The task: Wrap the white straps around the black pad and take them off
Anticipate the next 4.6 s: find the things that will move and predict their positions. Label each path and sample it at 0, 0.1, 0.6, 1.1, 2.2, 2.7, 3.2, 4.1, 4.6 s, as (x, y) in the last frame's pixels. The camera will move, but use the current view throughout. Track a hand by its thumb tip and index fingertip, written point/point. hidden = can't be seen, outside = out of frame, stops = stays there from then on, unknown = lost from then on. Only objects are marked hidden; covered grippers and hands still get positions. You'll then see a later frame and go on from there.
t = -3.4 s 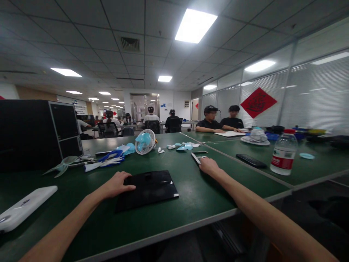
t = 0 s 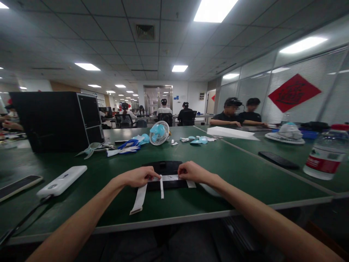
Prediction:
glossy black pad: (163, 176) (163, 176) (163, 176) (163, 176) (163, 176) (163, 176) (163, 176) (220, 163) (256, 172)
white flat ribbon strap: (161, 178) (161, 179) (161, 179) (161, 179) (161, 178) (161, 178) (161, 178) (211, 160) (243, 166)
left hand: (148, 180)/(162, 179) (148, 180)/(162, 179) (148, 181)/(162, 179) (148, 181)/(161, 179) (147, 180)/(155, 180) (150, 179)/(155, 180) (132, 165)/(134, 166) (132, 168)/(132, 169) (132, 168)/(132, 169)
right hand: (180, 177)/(178, 177) (175, 177)/(172, 178) (168, 186)/(160, 187) (170, 190)/(160, 191) (185, 178)/(184, 184) (185, 176)/(183, 177) (164, 167)/(160, 162) (217, 152)/(217, 154) (256, 159)/(257, 163)

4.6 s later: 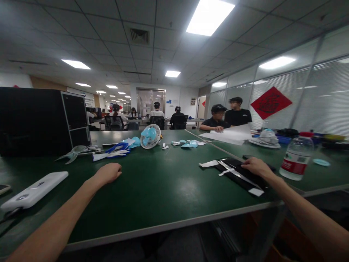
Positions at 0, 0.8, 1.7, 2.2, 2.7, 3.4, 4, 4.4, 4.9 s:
glossy black pad: (240, 175) (241, 175) (241, 175) (241, 175) (241, 175) (240, 175) (208, 162) (163, 177) (152, 183)
white flat ribbon strap: (229, 169) (231, 170) (229, 165) (218, 143) (207, 156) stops
left hand: (120, 173)/(120, 174) (122, 174)/(121, 175) (122, 175)/(121, 175) (121, 175)/(121, 175) (121, 175)/(121, 175) (121, 175)/(121, 175) (122, 175)/(121, 175) (129, 168)/(128, 167) (141, 175)/(140, 168)
right hand: (240, 162)/(242, 166) (251, 182)/(260, 186) (255, 170)/(253, 165) (233, 136)/(233, 133) (203, 163)/(206, 163) (244, 168)/(246, 169) (213, 151)/(212, 149) (162, 164)/(161, 162) (154, 168)/(153, 166)

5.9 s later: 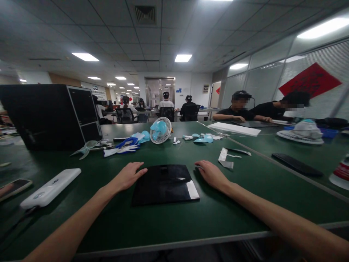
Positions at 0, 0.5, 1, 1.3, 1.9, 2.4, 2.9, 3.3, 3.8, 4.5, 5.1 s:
white flat ribbon strap: (228, 155) (228, 155) (228, 155) (228, 155) (228, 155) (228, 155) (228, 154) (230, 144) (175, 144) (167, 184) (164, 189)
left hand: (146, 169)/(144, 163) (145, 167)/(142, 162) (143, 165)/(141, 162) (143, 165)/(141, 161) (144, 166)/(142, 162) (146, 171)/(142, 165) (149, 176)/(146, 168) (150, 177)/(146, 168) (133, 150)/(141, 150) (151, 182)/(143, 190) (149, 190)/(139, 197)
right hand: (199, 168)/(195, 165) (198, 169)/(194, 165) (199, 170)/(194, 166) (199, 172)/(194, 166) (199, 172)/(194, 166) (200, 171)/(196, 165) (219, 162)/(224, 162) (233, 150)/(235, 153) (198, 150)/(199, 154) (191, 177)/(192, 180) (187, 182)/(188, 184)

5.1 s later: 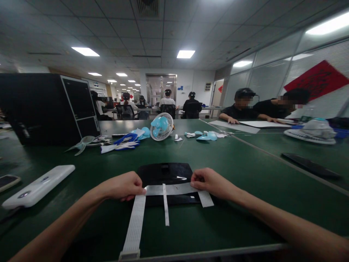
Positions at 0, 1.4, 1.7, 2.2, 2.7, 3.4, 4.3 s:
left hand: (148, 192)/(137, 199) (148, 195)/(168, 194) (149, 196)/(167, 194) (150, 195)/(167, 195) (153, 192)/(164, 193) (148, 193)/(150, 193) (134, 162)/(132, 164)
right hand: (191, 183)/(192, 186) (173, 206)/(164, 200) (176, 216)/(162, 207) (174, 220)/(161, 205) (190, 200)/(177, 192) (198, 191)/(190, 191) (165, 173)/(164, 168)

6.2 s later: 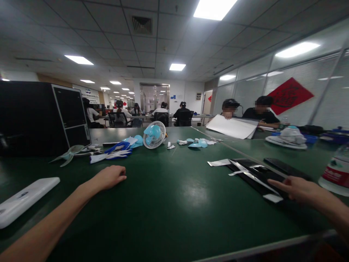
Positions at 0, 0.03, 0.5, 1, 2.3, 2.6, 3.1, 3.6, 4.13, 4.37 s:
glossy black pad: (261, 178) (261, 178) (261, 178) (261, 178) (259, 177) (259, 178) (232, 162) (168, 189) (163, 192) (164, 192)
white flat ribbon strap: (244, 170) (244, 171) (244, 170) (243, 166) (208, 159) stops
left hand: (125, 178)/(124, 177) (126, 178)/(124, 177) (125, 177)/(125, 178) (125, 178)/(124, 177) (126, 178)/(125, 177) (125, 179)/(125, 177) (125, 179)/(124, 177) (139, 169)/(138, 166) (147, 190)/(147, 174) (147, 189)/(147, 173)
right hand: (268, 178)/(284, 188) (268, 179)/(282, 189) (274, 190)/(276, 187) (282, 170)/(283, 166) (265, 169)/(266, 169) (261, 168)/(265, 170) (235, 148)/(237, 147) (166, 174)/(165, 170) (165, 173)/(165, 169) (191, 165)/(194, 159)

